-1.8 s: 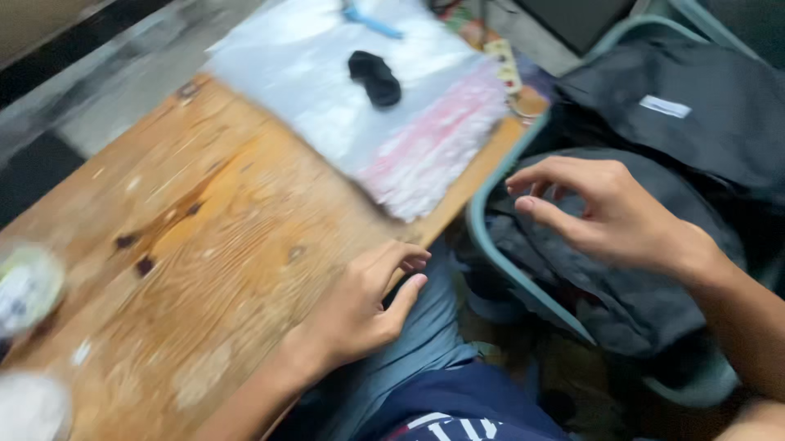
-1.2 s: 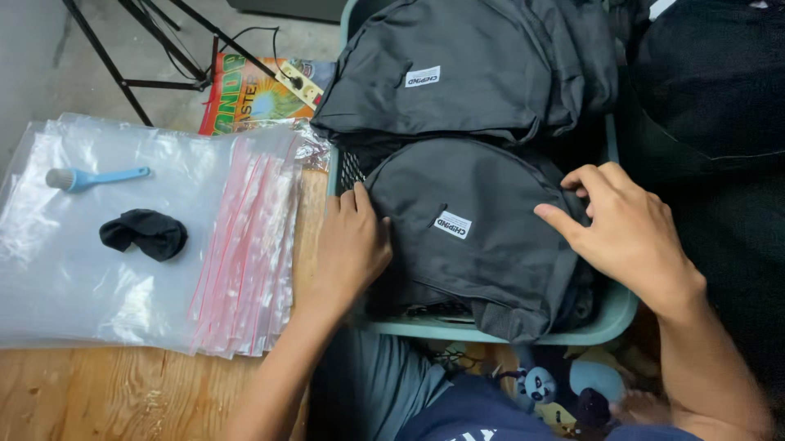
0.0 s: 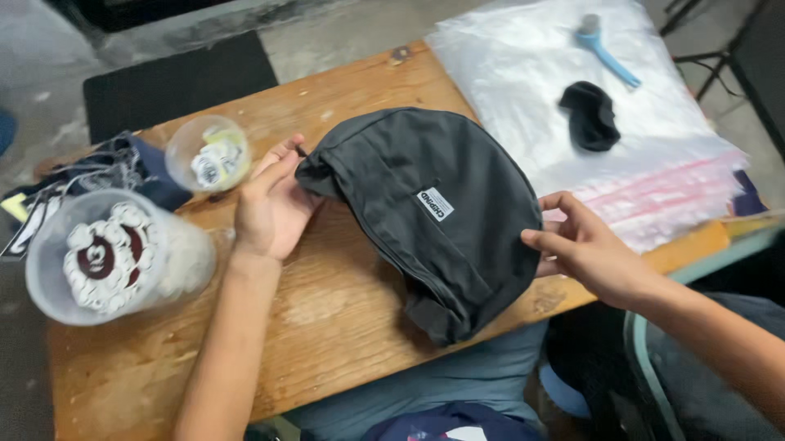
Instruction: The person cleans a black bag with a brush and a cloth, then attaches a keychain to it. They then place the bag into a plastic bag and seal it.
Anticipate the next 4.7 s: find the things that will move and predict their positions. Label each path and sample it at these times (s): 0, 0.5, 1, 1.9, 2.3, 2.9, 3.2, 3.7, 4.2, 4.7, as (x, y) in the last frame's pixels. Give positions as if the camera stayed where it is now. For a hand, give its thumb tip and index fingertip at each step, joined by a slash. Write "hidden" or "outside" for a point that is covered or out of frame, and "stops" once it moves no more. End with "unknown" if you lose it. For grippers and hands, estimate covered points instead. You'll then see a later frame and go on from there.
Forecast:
black crescent bag with white label: (429, 220) (370, 223) stops
small light blue brush: (606, 54) (606, 54) (606, 54) (438, 142) (368, 123) (407, 263) (416, 293) (432, 245) (414, 172) (395, 105)
left hand: (294, 156)/(298, 138) (339, 202)/(304, 164) (379, 233)/(358, 239) (362, 224)/(357, 238) (353, 232)/(348, 241) (354, 231)/(346, 241) (371, 231)/(355, 240) (367, 239)/(364, 221) (371, 246)/(369, 220) (340, 229)/(328, 188)
right hand: (527, 233)/(535, 216) (443, 261)/(476, 243) (528, 84)/(535, 95) (461, 159)/(453, 131) (384, 138)/(379, 123) (424, 259)/(429, 258) (432, 292)/(425, 290) (454, 252)/(443, 243) (432, 179)/(424, 169) (407, 118)/(402, 105)

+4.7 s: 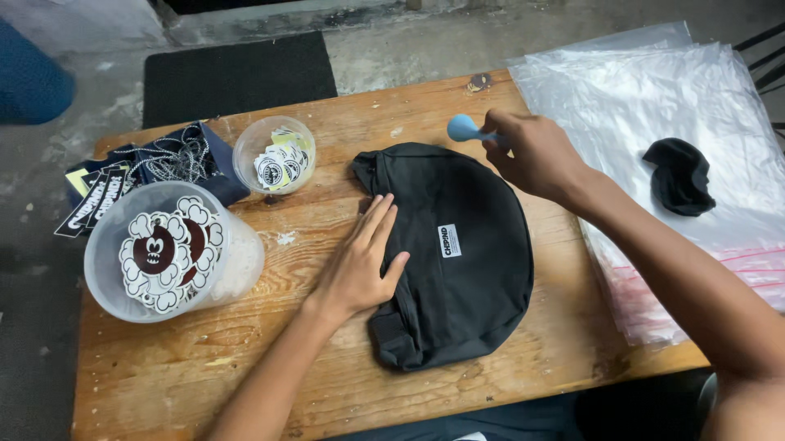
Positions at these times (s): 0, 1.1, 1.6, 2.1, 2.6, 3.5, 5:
small light blue brush: (478, 132) (431, 252) (426, 292) (425, 215) (435, 130) (532, 270) (547, 292)
left hand: (405, 252)/(399, 208) (398, 264)/(380, 272) (400, 262)/(383, 255) (401, 261)/(393, 230) (404, 261)/(407, 229) (406, 262)/(421, 234) (507, 248)/(488, 274)
right hand: (488, 147)/(485, 133) (447, 267)/(450, 252) (448, 304)/(439, 290) (444, 217)/(435, 211) (447, 148)/(448, 129) (542, 290)/(538, 274) (551, 306)/(555, 301)

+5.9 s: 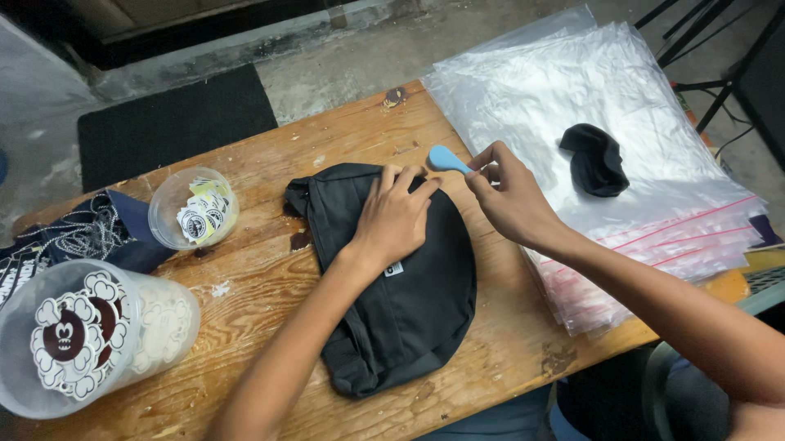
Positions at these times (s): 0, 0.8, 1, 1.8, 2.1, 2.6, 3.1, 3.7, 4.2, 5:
small light blue brush: (460, 165) (508, 294) (503, 234) (380, 148) (352, 152) (398, 370) (465, 294) (446, 244) (374, 201) (448, 300)
left hand: (423, 201)/(439, 186) (405, 186)/(417, 185) (416, 196)/(437, 176) (342, 285)/(338, 255) (329, 286)/(320, 250) (332, 285)/(323, 250) (361, 304)/(354, 263) (361, 307)/(369, 274) (361, 307)/(351, 288) (355, 304)/(351, 287)
right hand: (472, 176)/(471, 169) (539, 293)/(534, 299) (521, 250)/(516, 234) (399, 167)/(393, 155) (369, 170)/(361, 156) (425, 365)/(410, 358) (488, 304)/(470, 288) (468, 258)/(457, 232) (389, 202)/(380, 190) (483, 328)/(472, 299)

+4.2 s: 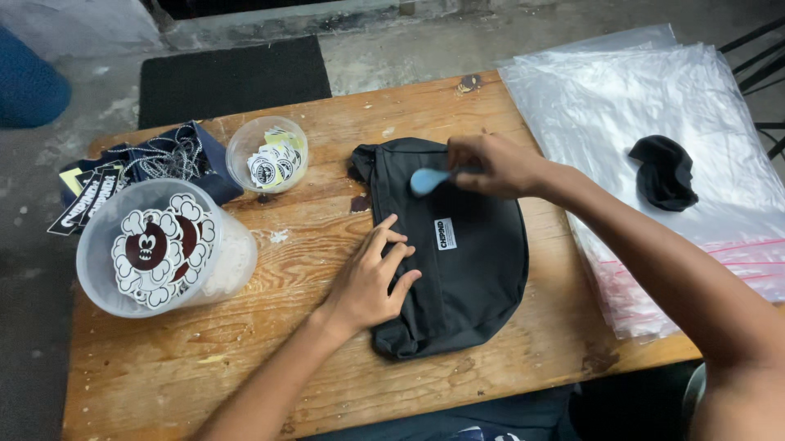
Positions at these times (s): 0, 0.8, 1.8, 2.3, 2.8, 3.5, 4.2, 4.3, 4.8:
black crescent bag with white label: (443, 245) (443, 245) (440, 215) (439, 249) stops
small light blue brush: (442, 178) (500, 283) (554, 100) (497, 138) (445, 166) (463, 165) (499, 251) (516, 197) (488, 186)
left hand: (420, 273)/(410, 254) (414, 270)/(410, 254) (393, 195)/(387, 198) (406, 231)/(373, 205) (404, 228)/(421, 199) stops
right hand: (457, 181)/(448, 168) (532, 316)/(527, 285) (534, 134)/(550, 129) (495, 172)/(506, 161) (457, 178)/(458, 166) (477, 175)/(467, 163) (510, 265)/(503, 243) (522, 214)/(520, 195) (493, 194)/(495, 187)

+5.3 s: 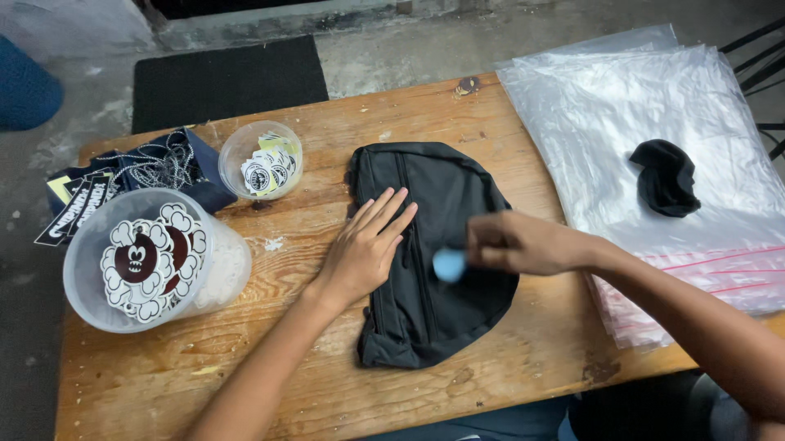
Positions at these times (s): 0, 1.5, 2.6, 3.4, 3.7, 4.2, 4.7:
small light blue brush: (459, 262) (399, 199) (392, 132) (434, 282) (409, 277) (435, 316) (465, 230)
left hand: (399, 235)/(418, 206) (371, 230)/(370, 197) (370, 232)/(367, 199) (374, 231)/(378, 201) (372, 229)/(380, 203) (391, 242)/(380, 207) (398, 246)/(384, 207)
right hand: (476, 255)/(472, 261) (403, 216)/(404, 204) (397, 147)/(397, 127) (442, 280)/(444, 278) (417, 296)/(411, 279) (450, 337)/(447, 318) (478, 247)/(472, 229)

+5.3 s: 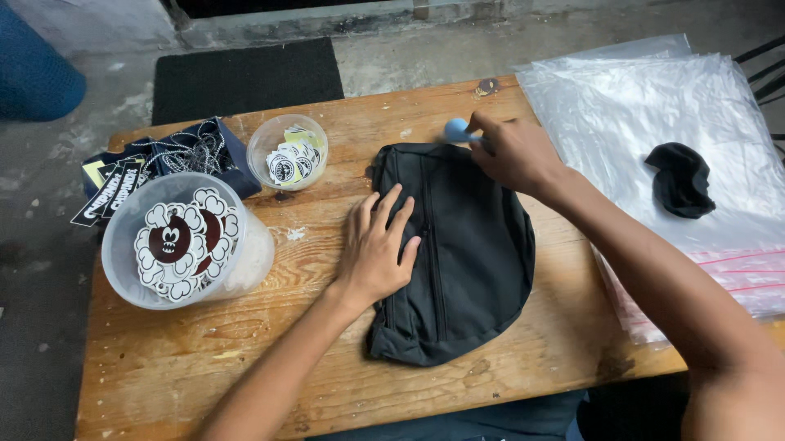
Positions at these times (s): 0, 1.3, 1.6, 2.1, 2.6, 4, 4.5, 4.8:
black crescent bag with white label: (451, 251) (519, 229) (469, 247) (445, 251) (441, 246) stops
small light blue brush: (469, 134) (545, 113) (506, 159) (594, 130) hidden hidden hidden hidden
maroon skull-and-crossbones keychain tag: (171, 240) (171, 240) (171, 240) (171, 240) (171, 240) (151, 214) (112, 229) (112, 225)
left hand: (417, 239)/(412, 202) (450, 255)/(462, 243) (471, 240)/(485, 229) (532, 223)/(520, 221) (522, 187)/(525, 186) (127, 231)/(87, 196) (88, 239)/(101, 237) (79, 237)/(96, 238)
right hand: (470, 149)/(476, 131) (520, 176)/(542, 161) (497, 203)/(504, 195) (609, 158)/(608, 140) (610, 114)/(617, 103) (158, 205)/(147, 195) (148, 144)/(143, 128) (141, 123)/(135, 121)

